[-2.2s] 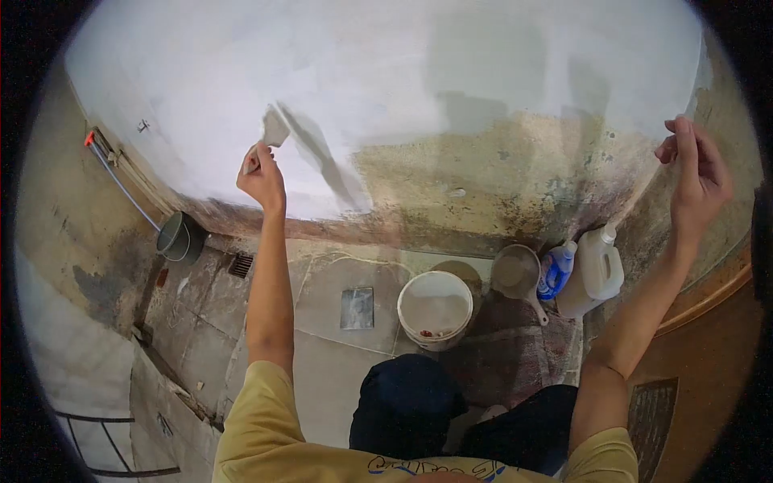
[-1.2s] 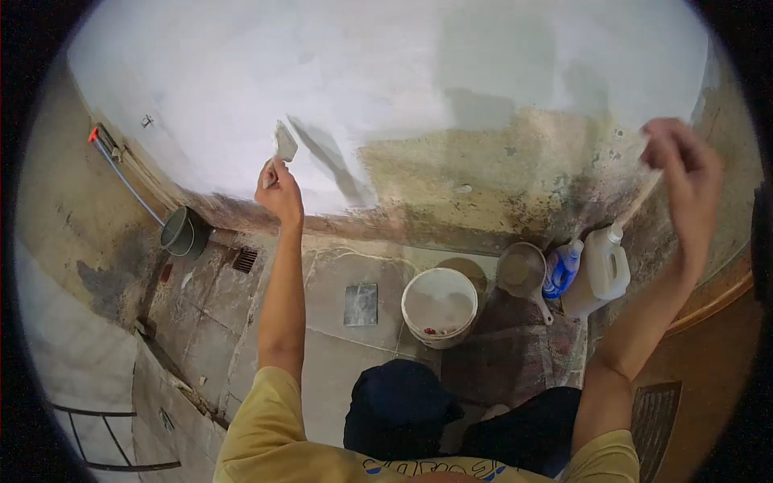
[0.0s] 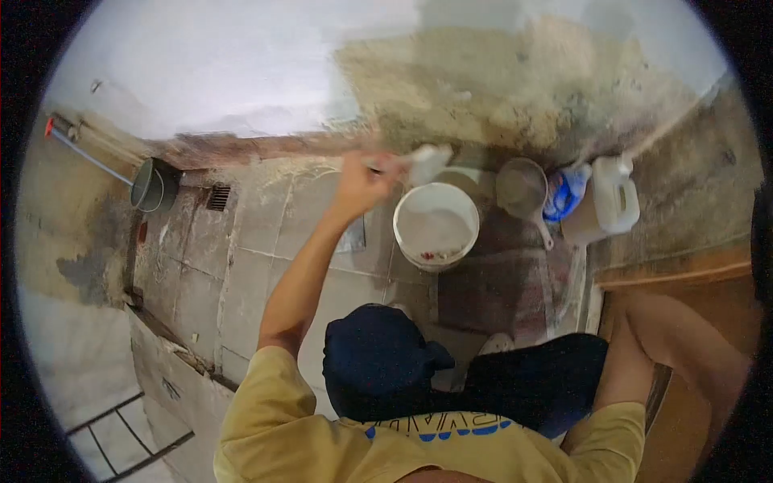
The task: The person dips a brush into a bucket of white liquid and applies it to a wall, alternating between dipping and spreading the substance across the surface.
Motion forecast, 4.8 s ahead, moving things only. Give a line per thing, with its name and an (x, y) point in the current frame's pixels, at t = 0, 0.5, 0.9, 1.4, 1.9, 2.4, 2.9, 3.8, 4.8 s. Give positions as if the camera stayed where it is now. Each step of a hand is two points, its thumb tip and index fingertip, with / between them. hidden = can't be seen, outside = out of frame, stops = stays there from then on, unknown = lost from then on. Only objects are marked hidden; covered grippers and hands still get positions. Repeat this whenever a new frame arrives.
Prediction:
paint brush with white-coated bristles: (411, 162) (444, 221) (370, 123) (348, 33) (408, 22) (434, 22) (394, 23) (283, 38) (447, 222)
left hand: (400, 161)/(401, 163) (449, 224)/(445, 215) (350, 129)/(358, 129) (348, 39)/(348, 37) (408, 40)/(401, 26) (435, 34)/(429, 23) (394, 30)/(393, 26) (285, 42)/(284, 36) (447, 223)/(441, 215)

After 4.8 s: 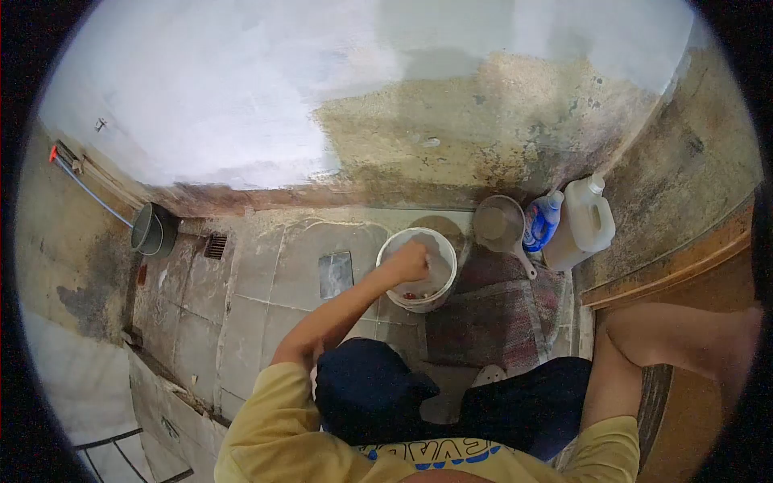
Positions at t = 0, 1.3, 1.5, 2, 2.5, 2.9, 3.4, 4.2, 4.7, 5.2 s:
paint brush with white-coated bristles: (428, 263) (452, 95) (419, 76) (279, 93) (498, 77) (402, 74) (208, 137) (445, 210) (433, 270) (435, 265)
left hand: (427, 264)/(421, 257) (445, 102)/(441, 94) (417, 85)/(413, 77) (281, 95)/(280, 92) (496, 91)/(491, 79) (395, 76)/(396, 68) (206, 137)/(208, 134) (440, 211)/(433, 209) (432, 271)/(427, 264) (432, 266)/(424, 261)

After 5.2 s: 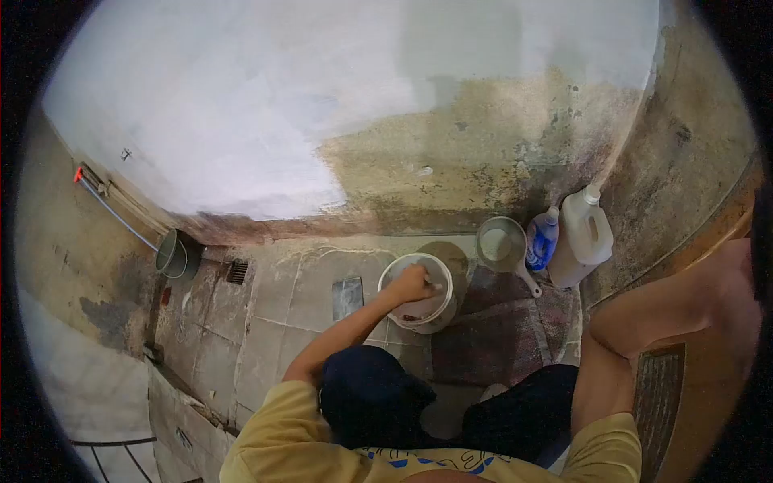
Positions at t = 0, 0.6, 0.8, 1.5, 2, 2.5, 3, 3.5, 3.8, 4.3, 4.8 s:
paint brush with white-coated bristles: (434, 286) (371, 151) (328, 161) (388, 153) (354, 163) (245, 168) (290, 133) (429, 221) (408, 283) (422, 282) (305, 137)
left hand: (430, 287)/(423, 283) (358, 166)/(363, 165) (324, 176)/(324, 171) (381, 171)/(379, 165) (360, 176)/(357, 170) (253, 172)/(254, 165) (286, 138)/(287, 131) (420, 231)/(422, 220) (407, 279)/(404, 274) (414, 276)/(411, 272) (295, 146)/(298, 142)

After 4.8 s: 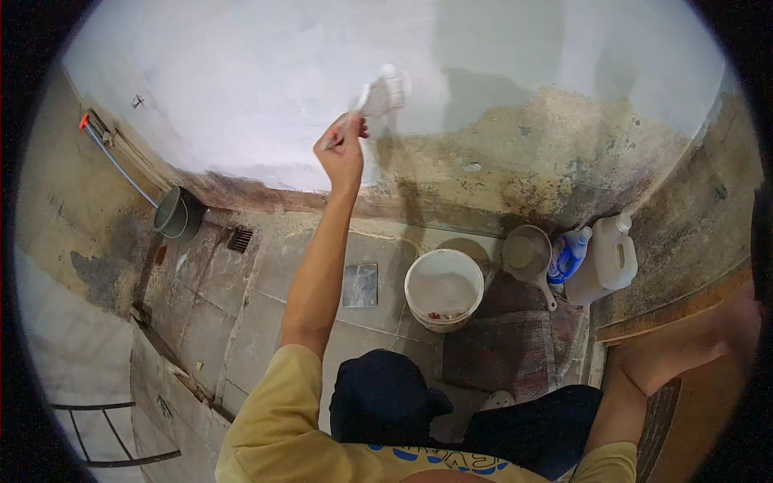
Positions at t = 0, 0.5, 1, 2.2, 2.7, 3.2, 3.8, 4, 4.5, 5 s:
paint brush with white-coated bristles: (365, 106) (455, 131) (373, 112) (426, 124) (459, 285) (386, 144) (443, 130) (361, 121) (444, 129) (278, 122)
left hand: (351, 114)/(354, 110) (437, 146)/(437, 133) (376, 123)/(373, 116) (421, 137)/(419, 132) (456, 280)/(458, 275) (391, 152)/(397, 157) (430, 136)/(425, 128) (362, 128)/(363, 122) (430, 137)/(430, 130) (276, 126)/(282, 125)

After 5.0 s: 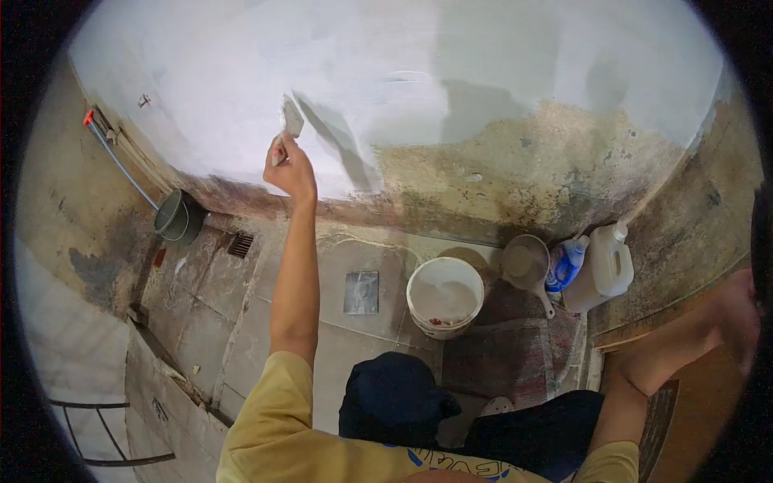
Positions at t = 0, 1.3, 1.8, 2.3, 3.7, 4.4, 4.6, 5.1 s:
paint brush with white-coated bristles: (289, 128) (335, 108) (375, 119) (393, 111) (427, 155) (379, 86) (372, 70) (372, 98)
left hand: (286, 131)/(292, 131) (329, 112)/(331, 111) (352, 129)/(357, 127) (393, 120)/(393, 118) (416, 162)/(415, 152) (373, 80)/(372, 79) (370, 65)/(367, 64) (353, 96)/(355, 99)

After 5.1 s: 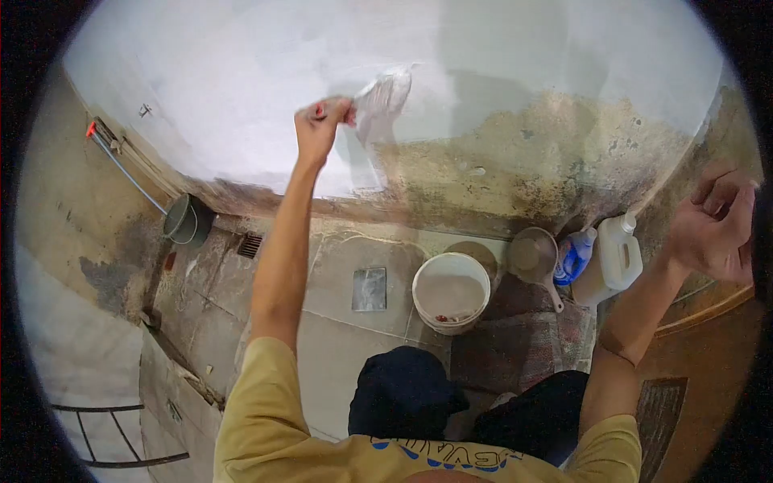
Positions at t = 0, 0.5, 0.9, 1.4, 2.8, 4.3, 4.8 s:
paint brush with white-coated bristles: (366, 97) (387, 127) (376, 122) (391, 129) (342, 142) (549, 138) (561, 134)
left hand: (346, 97)/(349, 99) (373, 133)/(374, 127) (377, 130)/(373, 122) (385, 137)/(381, 129) (347, 148)/(347, 146) (544, 146)/(541, 137) (563, 147)/(560, 136)

